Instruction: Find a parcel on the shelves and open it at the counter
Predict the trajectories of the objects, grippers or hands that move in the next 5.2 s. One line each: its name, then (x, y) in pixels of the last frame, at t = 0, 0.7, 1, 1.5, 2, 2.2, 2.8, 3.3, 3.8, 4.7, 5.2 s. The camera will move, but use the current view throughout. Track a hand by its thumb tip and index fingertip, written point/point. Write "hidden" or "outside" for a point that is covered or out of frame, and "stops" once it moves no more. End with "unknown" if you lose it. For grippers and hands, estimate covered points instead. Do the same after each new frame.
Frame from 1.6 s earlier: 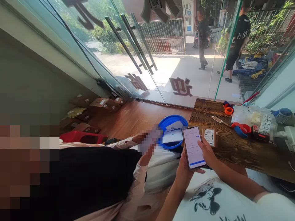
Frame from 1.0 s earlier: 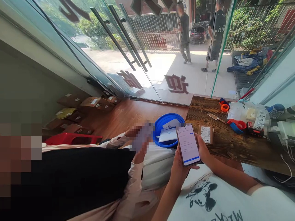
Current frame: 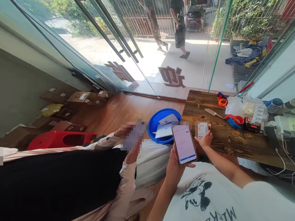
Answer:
smartphone: (184, 144) (184, 144) (182, 145) (174, 151) (171, 151) stops
left hand: (173, 147)/(179, 136) (171, 148)/(179, 136) (171, 150)/(179, 136) (158, 157)/(173, 141) (156, 156)/(170, 141) (157, 156)/(170, 141) (158, 156)/(168, 141) stops
right hand: (194, 136)/(208, 130) (196, 135)/(190, 133) (191, 144)/(183, 139) (182, 150)/(180, 141) (178, 152)/(176, 140) (178, 151)/(177, 140) (175, 152)/(175, 141) (176, 152)/(174, 143) (176, 153)/(177, 139) (176, 154)/(176, 141) (176, 155)/(175, 142)

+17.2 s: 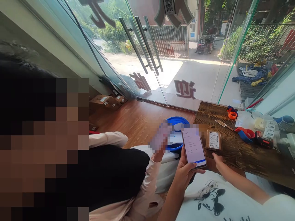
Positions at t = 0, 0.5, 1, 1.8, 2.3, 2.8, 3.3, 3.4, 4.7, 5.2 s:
smartphone: (194, 147) (200, 143) (208, 144) (204, 148) (202, 149) (202, 148) (201, 148) (201, 148) (202, 149) (203, 149)
left hand: (196, 164)/(184, 141) (206, 158)/(191, 137) (214, 161)/(196, 139) (208, 162)/(195, 142) (206, 161)/(195, 143) (203, 161)/(194, 141) (201, 161)/(192, 141) (202, 161)/(192, 141) (204, 168)/(194, 141) (205, 170)/(195, 142)

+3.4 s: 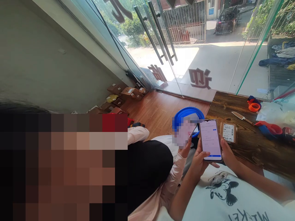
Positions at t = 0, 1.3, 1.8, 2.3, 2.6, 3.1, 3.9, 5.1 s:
smartphone: (211, 141) (211, 142) (213, 142) (214, 142) (214, 144) stops
left hand: (210, 153)/(202, 133) (211, 160)/(204, 133) (213, 163)/(205, 133) (215, 161)/(207, 135) (214, 163)/(207, 137) (214, 164)/(207, 137) (213, 163)/(206, 136) (217, 165)/(206, 135)
right hand: (221, 137)/(210, 130) (222, 138)/(211, 135) (224, 139)/(212, 133) (226, 140)/(212, 134) (225, 141)/(213, 134) (225, 142)/(213, 135) (216, 145)/(213, 137) (214, 145)/(214, 138)

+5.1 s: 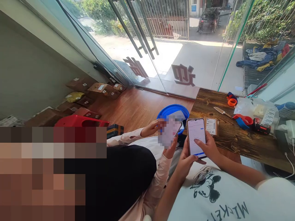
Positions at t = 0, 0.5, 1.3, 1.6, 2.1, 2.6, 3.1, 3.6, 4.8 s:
left hand: (198, 158)/(188, 131) (193, 155)/(187, 132) (192, 149)/(186, 128) (194, 147)/(187, 130) (193, 147)/(186, 130) (191, 148)/(187, 129) (188, 147)/(186, 130) (189, 145)/(185, 128) (187, 144)/(183, 130)
right hand: (195, 139)/(195, 132) (199, 142)/(193, 133) (200, 144)/(193, 134) (197, 148)/(193, 134) (196, 146)/(194, 134) (194, 144)/(194, 134) (199, 142)/(192, 137) (198, 142)/(192, 133) (193, 149)/(192, 131)

